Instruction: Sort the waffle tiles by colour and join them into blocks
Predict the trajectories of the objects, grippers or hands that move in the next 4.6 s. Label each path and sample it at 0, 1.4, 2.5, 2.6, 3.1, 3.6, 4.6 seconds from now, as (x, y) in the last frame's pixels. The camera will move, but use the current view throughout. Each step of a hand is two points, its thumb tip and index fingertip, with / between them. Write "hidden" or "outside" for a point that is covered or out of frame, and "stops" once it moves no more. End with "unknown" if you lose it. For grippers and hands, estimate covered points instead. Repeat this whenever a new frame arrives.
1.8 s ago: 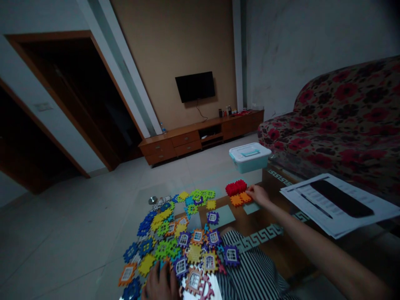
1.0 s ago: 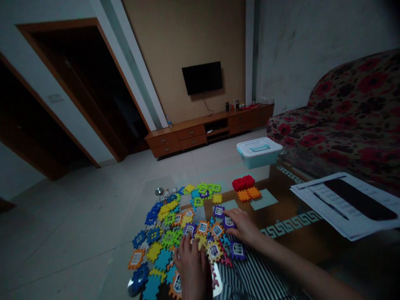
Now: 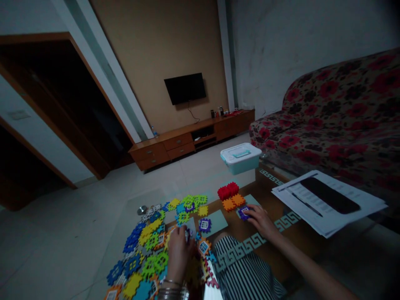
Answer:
purple window tile: (204, 225) hidden (227, 244) (236, 245) (239, 238) hidden hidden
purple window tile: (169, 289) (169, 289) (169, 289) (169, 289) (169, 289) (173, 290) outside
left hand: (187, 243)/(189, 231) (214, 232)/(213, 216) (205, 222)/(204, 220) (213, 229)/(213, 229) (211, 287)/(218, 272) outside/(179, 278) outside
right hand: (250, 218)/(243, 214) (243, 218)/(239, 214) (234, 249)/(225, 240) (243, 251)/(232, 239) (242, 246)/(231, 234) (223, 259)/(215, 252) (190, 266)/(181, 265)

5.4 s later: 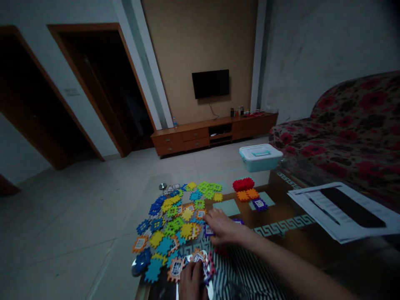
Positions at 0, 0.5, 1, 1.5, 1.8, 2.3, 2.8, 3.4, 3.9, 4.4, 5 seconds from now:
purple window tile: (213, 244) (229, 235) (240, 223) (242, 213) (248, 205) stops
orange window tile: (217, 220) (217, 220) (217, 220) (217, 220) (217, 220) (217, 220) (217, 220) (215, 223) (212, 217) (209, 212) (255, 226)
right hand: (215, 240)/(208, 226) (244, 228)/(236, 215) (262, 225)/(254, 220) (266, 209)/(265, 195) (263, 210)/(261, 196) (263, 208)/(261, 197) (264, 207)/(264, 200) (218, 229)/(211, 218) (201, 219)/(199, 211) (210, 220)/(205, 208) (260, 234)/(247, 219)

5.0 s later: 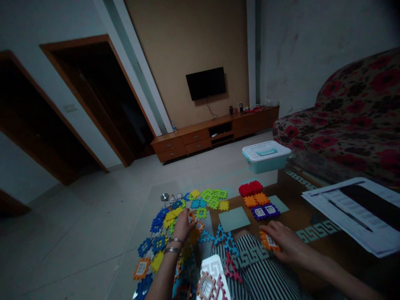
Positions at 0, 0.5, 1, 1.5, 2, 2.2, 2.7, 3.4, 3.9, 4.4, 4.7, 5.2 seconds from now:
orange window tile: (269, 240) (274, 246) (285, 225) (282, 220) (281, 220) (280, 222) (281, 221) (281, 226) (281, 226) (281, 226) (281, 226) hidden
orange window tile: (192, 219) (192, 212) (192, 204) (267, 232) (268, 231) (266, 227) (268, 225) (269, 230) (269, 230) (269, 230) hidden hidden
orange window tile: (142, 268) (142, 268) (142, 268) (142, 268) (142, 268) (142, 268) (142, 268) (142, 268) (141, 271) (141, 268) (185, 254) (262, 230)
orange window tile: hidden hidden hidden hidden hidden hidden hidden hidden (191, 226) (190, 224) (241, 223) (280, 218)
left hand: (193, 223)/(194, 215) (200, 228)/(202, 221) (200, 204)/(191, 199) (268, 237)/(266, 220) (265, 244)/(260, 224) (264, 237)/(260, 223) (264, 233)/(258, 218) (202, 230)/(202, 221) (138, 275)/(137, 266) (136, 270)/(137, 265) unknown
right hand: (276, 250)/(258, 232) (285, 255)/(264, 236) (294, 234)/(278, 215) (288, 228)/(279, 216) (286, 229)/(279, 214) (286, 229)/(278, 214) (287, 225)/(282, 215) (230, 225)/(224, 226) (192, 222)/(188, 223) (193, 224)/(192, 226) (245, 218)/(242, 214) (280, 213)/(278, 212)

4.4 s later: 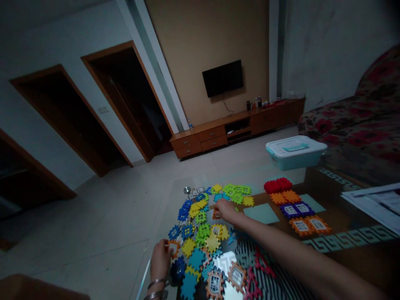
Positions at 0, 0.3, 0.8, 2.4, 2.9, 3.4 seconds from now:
orange window tile: (173, 247) (214, 240) (295, 225) (301, 222) stops
orange window tile: (216, 213) (269, 215) (309, 215) (315, 220) stops
orange arched window tile: (238, 276) (238, 276) hidden hidden hidden (246, 261)
right hand: (218, 214)/(218, 215) (274, 211)/(270, 207) (314, 210)/(311, 209) (207, 262)/(197, 252) (210, 260)/(199, 246) (280, 234)/(263, 215)

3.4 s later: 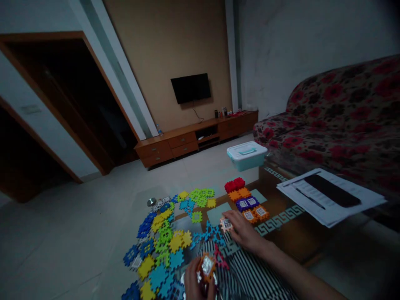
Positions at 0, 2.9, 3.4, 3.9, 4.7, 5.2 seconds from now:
orange arched window tile: (207, 266) hidden hidden (257, 212) (253, 215) (251, 217)
yellow waffle tile: (211, 203) (211, 203) (206, 211) stops
right hand: (235, 231)/(221, 216) (209, 224)/(203, 218) (217, 221)/(208, 216) (226, 234)/(218, 233) (225, 235)/(218, 234) (219, 232)/(211, 233)

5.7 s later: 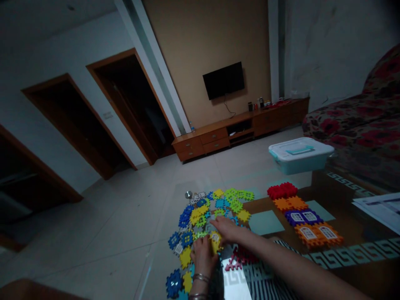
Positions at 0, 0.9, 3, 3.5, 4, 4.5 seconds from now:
yellow waffle tile: (244, 216) (244, 216) (244, 216) (244, 216) (271, 235) (313, 265)
yellow waffle tile: hidden (237, 277) hidden (292, 277) stops
yellow waffle tile: (188, 282) (188, 282) (188, 282) (188, 282) (211, 268) (237, 253)
left hand: (212, 257)/(210, 237) (216, 271)/(214, 255) unknown
right hand: (224, 247)/(209, 227) (231, 224)/(220, 213) (365, 272)/(345, 256) (262, 226)/(249, 224) (266, 231)/(261, 231) (331, 273)/(310, 258)

